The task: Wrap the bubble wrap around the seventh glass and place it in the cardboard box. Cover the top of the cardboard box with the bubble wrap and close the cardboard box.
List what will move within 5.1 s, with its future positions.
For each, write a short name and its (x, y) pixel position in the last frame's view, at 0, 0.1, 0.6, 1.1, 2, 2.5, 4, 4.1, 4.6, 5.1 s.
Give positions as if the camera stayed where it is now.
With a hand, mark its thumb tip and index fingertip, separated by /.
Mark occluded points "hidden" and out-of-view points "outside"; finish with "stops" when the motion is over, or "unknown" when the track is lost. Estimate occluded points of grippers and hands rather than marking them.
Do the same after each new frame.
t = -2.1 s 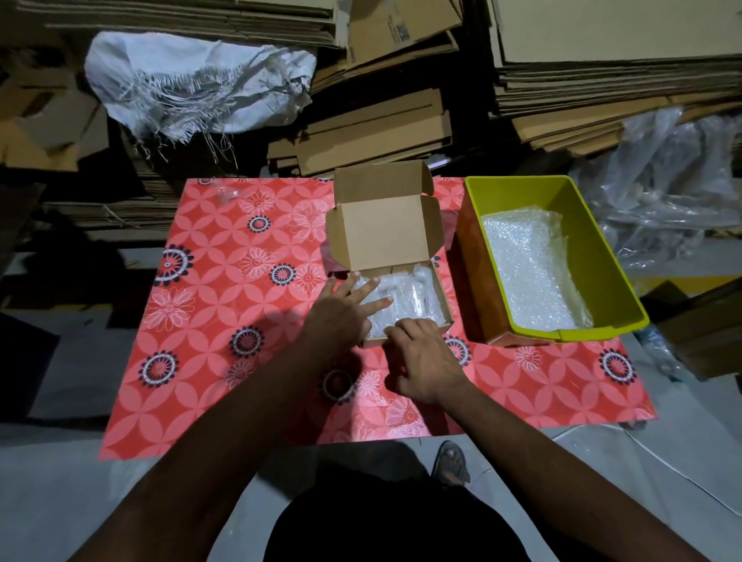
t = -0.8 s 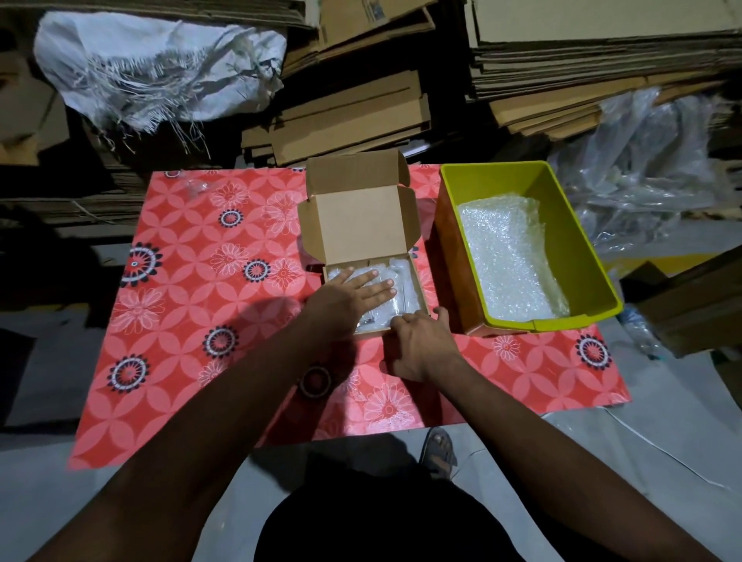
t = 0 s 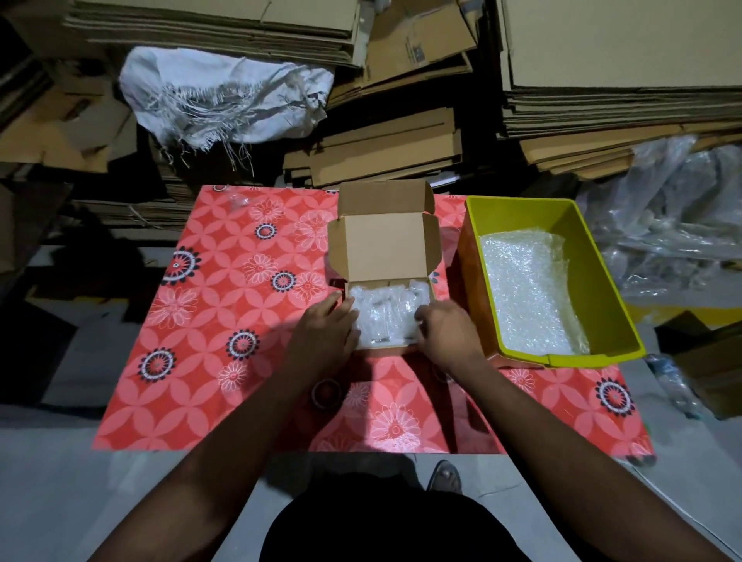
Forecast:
small brown cardboard box: (388, 297) (389, 296) (391, 296) (404, 313) stops
clear bubble wrap sheet: (531, 292) (531, 292) (531, 292) (531, 292) (537, 268) (524, 252) (414, 268) (418, 260) (421, 257) (426, 276)
left hand: (352, 330)/(352, 313) (349, 328)/(350, 308) (348, 317)/(348, 321) (370, 329)/(370, 306) (518, 265)/(483, 254) (494, 236)/(503, 234) (367, 257)/(374, 253) (366, 252)/(372, 252) (361, 249)/(370, 241) (350, 251)/(371, 249)
right hand: (421, 330)/(421, 321) (435, 321)/(427, 299) (434, 313)/(431, 304) (483, 264)/(483, 247) (559, 254)/(562, 254) (556, 234)/(571, 222) (447, 264)/(430, 247) (455, 255)/(437, 245) (466, 253)/(452, 247) (483, 259)/(484, 264)

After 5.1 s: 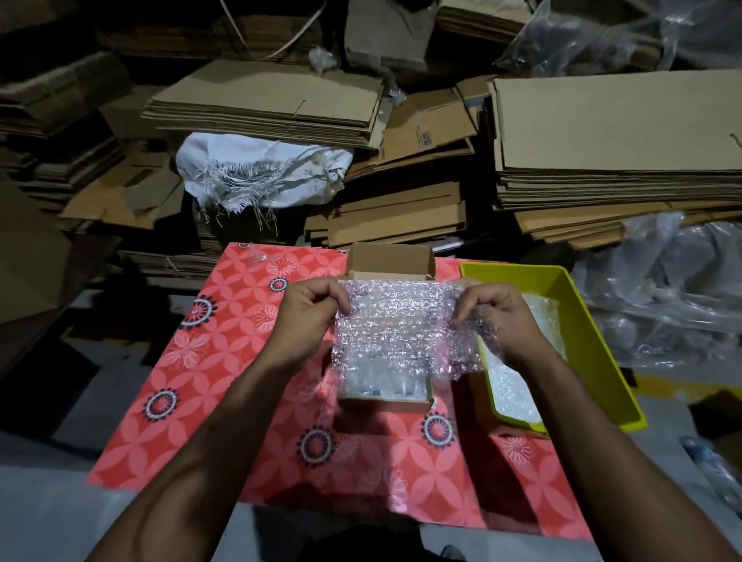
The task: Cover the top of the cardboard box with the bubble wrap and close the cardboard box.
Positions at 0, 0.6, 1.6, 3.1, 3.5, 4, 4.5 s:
clear bubble wrap sheet: (406, 330) (409, 326) (384, 365) (388, 366) (385, 367) (392, 367) (407, 369)
left hand: (338, 305)/(354, 303) (366, 317)/(365, 294) (343, 373)/(346, 350) (347, 374)/(345, 359) (335, 400)/(341, 360) (357, 385)/(357, 342) (403, 371)/(395, 340)
right hand: (458, 317)/(454, 321) (472, 319)/(455, 284) (421, 369)/(414, 352) (430, 370)/(425, 348) (430, 370)/(427, 351) (468, 321)/(472, 313) (534, 367)/(521, 364)

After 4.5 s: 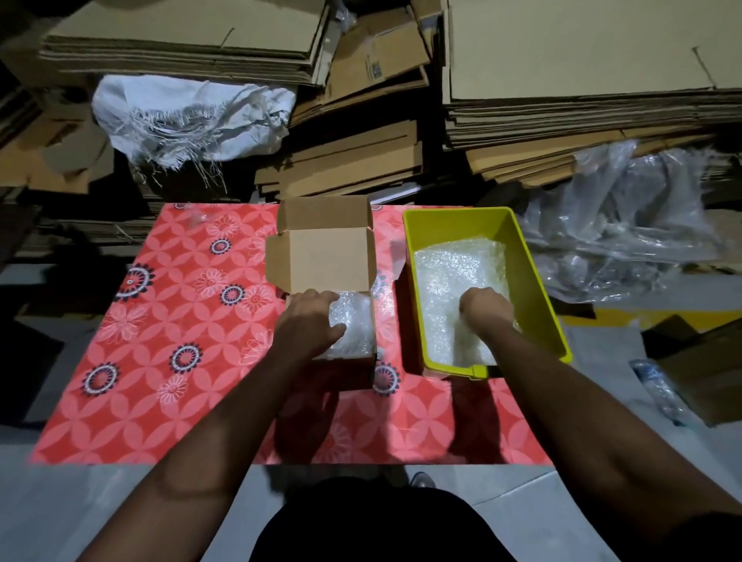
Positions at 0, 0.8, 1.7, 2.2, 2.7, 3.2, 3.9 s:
clear bubble wrap sheet: (347, 324) (329, 332) (329, 332) (329, 332) (329, 332) hidden hidden
clear bubble wrap sheet: (461, 299) (383, 272) (284, 284) (292, 293) (311, 302) (320, 326) (329, 325)
left hand: (342, 327)/(334, 297) (352, 255)/(355, 254) (236, 268)/(248, 282) (242, 271)/(241, 273) (266, 299)/(258, 267) (290, 328)/(291, 310) (305, 350)/(311, 303)
right hand: (477, 312)/(466, 309) (429, 236)/(452, 236) (332, 272)/(319, 264) (338, 280)/(325, 279) (358, 270)/(340, 250) (363, 315)/(351, 308) (370, 323)/(359, 311)

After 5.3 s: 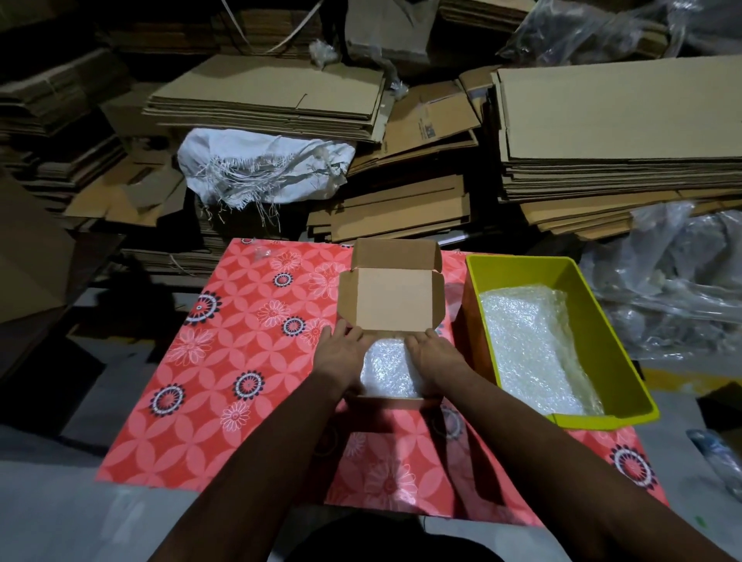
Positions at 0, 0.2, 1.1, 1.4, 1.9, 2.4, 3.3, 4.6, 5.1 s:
small brown cardboard box: (392, 338) (392, 338) (392, 338) (392, 338) (392, 338) (392, 338) (395, 356) (393, 386) (393, 394)
left hand: (366, 391)/(375, 331) (368, 389)/(370, 336) (373, 391)/(364, 337) (374, 395)/(364, 338) (359, 388)/(353, 353) (339, 355)/(340, 334) (337, 357)/(349, 310) (335, 394)/(354, 367) (350, 403)/(359, 376)
right hand: (420, 378)/(410, 339) (426, 381)/(411, 345) (425, 382)/(416, 341) (429, 380)/(418, 343) (429, 380)/(435, 361) (437, 333)/(439, 327) (443, 350)/(442, 308) (432, 446)/(437, 369) (430, 454)/(436, 373)

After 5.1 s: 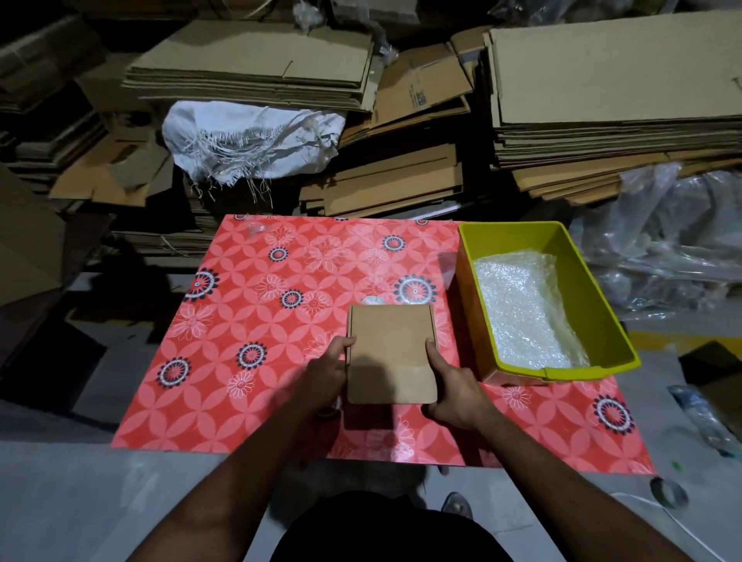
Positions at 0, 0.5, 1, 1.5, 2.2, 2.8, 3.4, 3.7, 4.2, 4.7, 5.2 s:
small brown cardboard box: (391, 353) (390, 329) (393, 310) (395, 306) (394, 313) (393, 313) (390, 315) (394, 324) (394, 326) (387, 303) (389, 304)
left hand: (350, 367)/(358, 342) (351, 356)/(351, 301) (357, 325)/(349, 285) (357, 316)/(359, 285) (354, 322)/(356, 274) (357, 314)/(354, 278) (357, 342)/(354, 301) (354, 351)/(361, 321) (378, 348)/(387, 315) (360, 332)/(376, 293) (379, 344)/(369, 306)
right hand: (427, 409)/(431, 336) (422, 313)/(429, 314) (435, 291)/(443, 299) (439, 292)/(436, 297) (442, 311)/(429, 287) (425, 315)/(431, 291) (430, 332)/(428, 302) (424, 360)/(432, 337) (435, 363)/(426, 334) (419, 337)/(419, 298) (478, 327)/(477, 278)

